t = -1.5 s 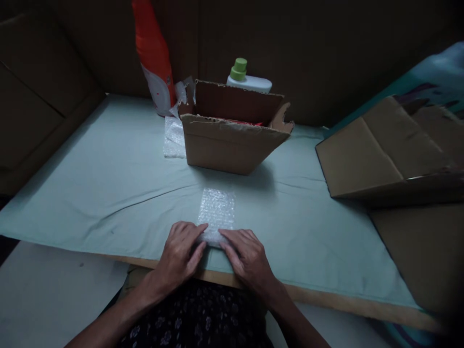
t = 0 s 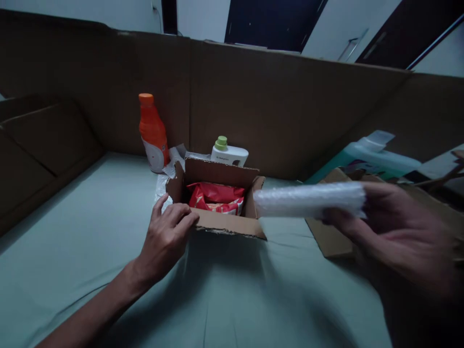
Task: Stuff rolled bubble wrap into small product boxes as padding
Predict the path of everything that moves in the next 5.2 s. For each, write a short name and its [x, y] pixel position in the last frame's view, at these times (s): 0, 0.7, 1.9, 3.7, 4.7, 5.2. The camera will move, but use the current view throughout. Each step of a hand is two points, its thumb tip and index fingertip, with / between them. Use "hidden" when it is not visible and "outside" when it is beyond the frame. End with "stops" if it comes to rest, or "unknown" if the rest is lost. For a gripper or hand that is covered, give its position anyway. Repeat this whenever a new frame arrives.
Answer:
small bubble wrap strip: [308, 200] [189, 198] [186, 239] hidden hidden hidden
cardboard box with red packet: [216, 200] [225, 202] [222, 236] [332, 210] stops
short bubble wrap sheet: hidden hidden hidden [198, 187] [158, 218] [153, 201]
wide bubble wrap sheet: hidden hidden hidden [177, 167] [169, 191] [144, 182]
long bubble wrap sheet: [162, 190] [162, 190] [162, 190] [162, 190] [158, 243] [141, 231]
left hand: [188, 212]/[199, 209] [190, 213]/[200, 210] [182, 275]/[181, 247] [180, 240]/[186, 233] [158, 224]/[159, 206] [135, 215]/[140, 209]
right hand: [319, 214]/[324, 199] [190, 196]/[187, 201] [259, 302]/[260, 285] [252, 266]/[246, 249] [164, 225]/[151, 211] [168, 190]/[164, 184]

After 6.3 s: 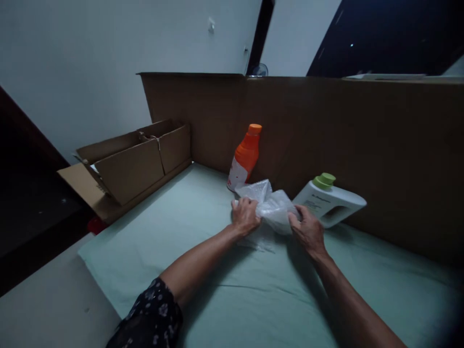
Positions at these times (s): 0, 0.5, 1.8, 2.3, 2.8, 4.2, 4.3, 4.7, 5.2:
cardboard box with white product carton: [123, 166] [122, 168] [363, 336] [358, 330] [353, 326] [337, 295] stops
short bubble wrap sheet: [270, 211] [270, 224] [270, 224] [277, 227] [236, 282] [226, 325] stops
wide bubble wrap sheet: [254, 191] [250, 193] [250, 193] [250, 193] [250, 193] [250, 193] [252, 194] [239, 193] outside
long bubble wrap sheet: [257, 238] [247, 234] stops
left hand: [256, 218]/[255, 206] [124, 157]/[115, 158] [260, 329]/[275, 283] [269, 213]/[268, 217] [205, 299]/[208, 300] [237, 212]/[240, 204] [244, 197]/[241, 190] [219, 206]/[219, 205] outside
right hand: [287, 215]/[285, 209] [297, 220]/[304, 211] unknown

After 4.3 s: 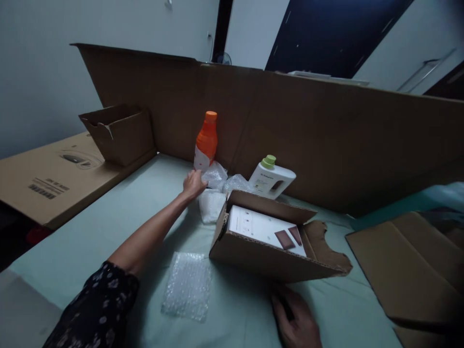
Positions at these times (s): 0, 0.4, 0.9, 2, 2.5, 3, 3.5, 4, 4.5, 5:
short bubble wrap sheet: [188, 285] [188, 285] [188, 285] outside [208, 339] [238, 304] [244, 324] [229, 340] [228, 345] [230, 324]
wide bubble wrap sheet: [215, 176] [197, 174] [230, 337] outside outside [264, 343] outside outside outside [230, 338]
left hand: [207, 180]/[205, 174] [179, 189]/[179, 188] outside [185, 335]/[184, 330] [171, 300]/[197, 308] [215, 293]/[214, 273] [219, 327]/[223, 290] outside outside outside/[218, 336]
right hand: [276, 294]/[271, 285] [272, 297]/[267, 288] [253, 343]/[252, 304] outside/[240, 312] outside [274, 340]/[275, 305] [284, 344]/[286, 313] outside outside outside

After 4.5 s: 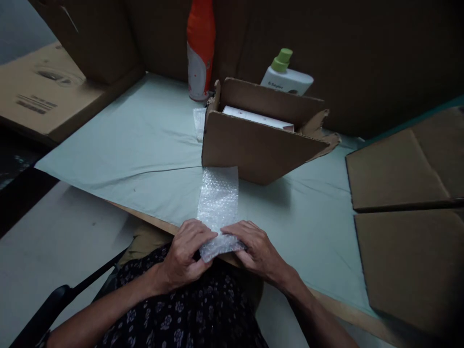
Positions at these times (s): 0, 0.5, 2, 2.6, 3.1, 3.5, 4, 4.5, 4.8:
short bubble wrap sheet: [218, 213] [223, 207] [218, 205] [218, 233] [232, 237] [350, 176] [344, 137] [322, 130] [318, 135]
wide bubble wrap sheet: [218, 217] [219, 207] [213, 202] [216, 230] [234, 233] [354, 171] [345, 135] [326, 124] [322, 129]
left hand: [211, 250]/[219, 236] [205, 220]/[211, 209] [203, 223]/[206, 207] [214, 243]/[218, 223] [218, 249]/[231, 241] [266, 141]/[285, 123] [279, 135]/[287, 143] [295, 133]/[303, 127] [299, 128]/[299, 125]
right hand: [234, 243]/[220, 233] [240, 234]/[238, 222] [221, 217]/[215, 207] [219, 238]/[224, 201] [241, 264]/[235, 202] [370, 162]/[359, 151] [355, 126]/[364, 127] [329, 118]/[339, 119] [322, 120]/[338, 132]

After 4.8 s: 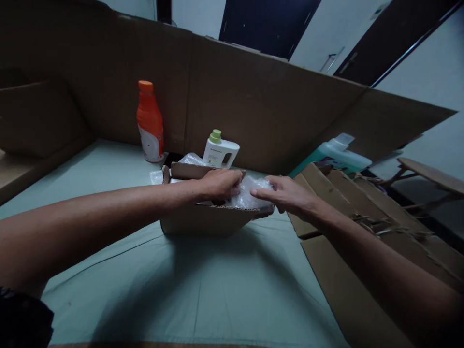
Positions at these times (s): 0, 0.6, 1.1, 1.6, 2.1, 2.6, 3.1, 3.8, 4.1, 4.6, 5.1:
cardboard box with white product carton: [210, 207] [210, 207] [210, 207] [210, 207] [210, 207] [210, 207] [210, 207] [207, 204] [245, 219] [236, 212] [284, 199]
short bubble wrap sheet: [250, 192] [253, 196] [253, 195] [243, 193] [240, 196] [239, 196] [234, 198] [242, 196] [276, 218] [271, 207] [302, 211]
wide bubble wrap sheet: [250, 192] [253, 196] [253, 195] [243, 193] [240, 196] [239, 196] [234, 198] [242, 196] [276, 218] [271, 207] [302, 211]
left hand: [236, 191]/[236, 187] [234, 195]/[230, 197] [234, 196]/[232, 197] [227, 194]/[225, 196] [224, 191]/[227, 190] [221, 199]/[231, 199] [221, 200]/[228, 206] [170, 223]/[157, 196] [204, 237]/[194, 203] [206, 216]/[202, 196] [259, 207]/[260, 190]
right hand: [248, 190]/[260, 196] [255, 197]/[263, 198] [251, 195]/[261, 199] [241, 194]/[252, 203] [240, 189]/[250, 202] [241, 194]/[242, 189] [234, 194]/[237, 199] [231, 225]/[235, 205] [259, 246]/[264, 239] [261, 233]/[266, 216] [278, 239]/[294, 225]

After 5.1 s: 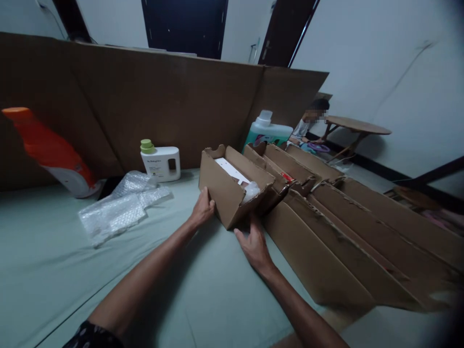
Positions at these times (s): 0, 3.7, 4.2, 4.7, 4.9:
cardboard box with red-and-white pouch: hidden hidden hidden outside [43, 284]
short bubble wrap sheet: [251, 191] [251, 181] stops
wide bubble wrap sheet: [251, 191] [251, 181] stops
long bubble wrap sheet: [116, 217] [116, 217] [119, 222] [177, 208] [196, 218]
right hand: [235, 227]/[247, 208] [128, 192]/[125, 189] [122, 243]/[104, 230] [166, 199]/[171, 204] [183, 211]/[192, 216]

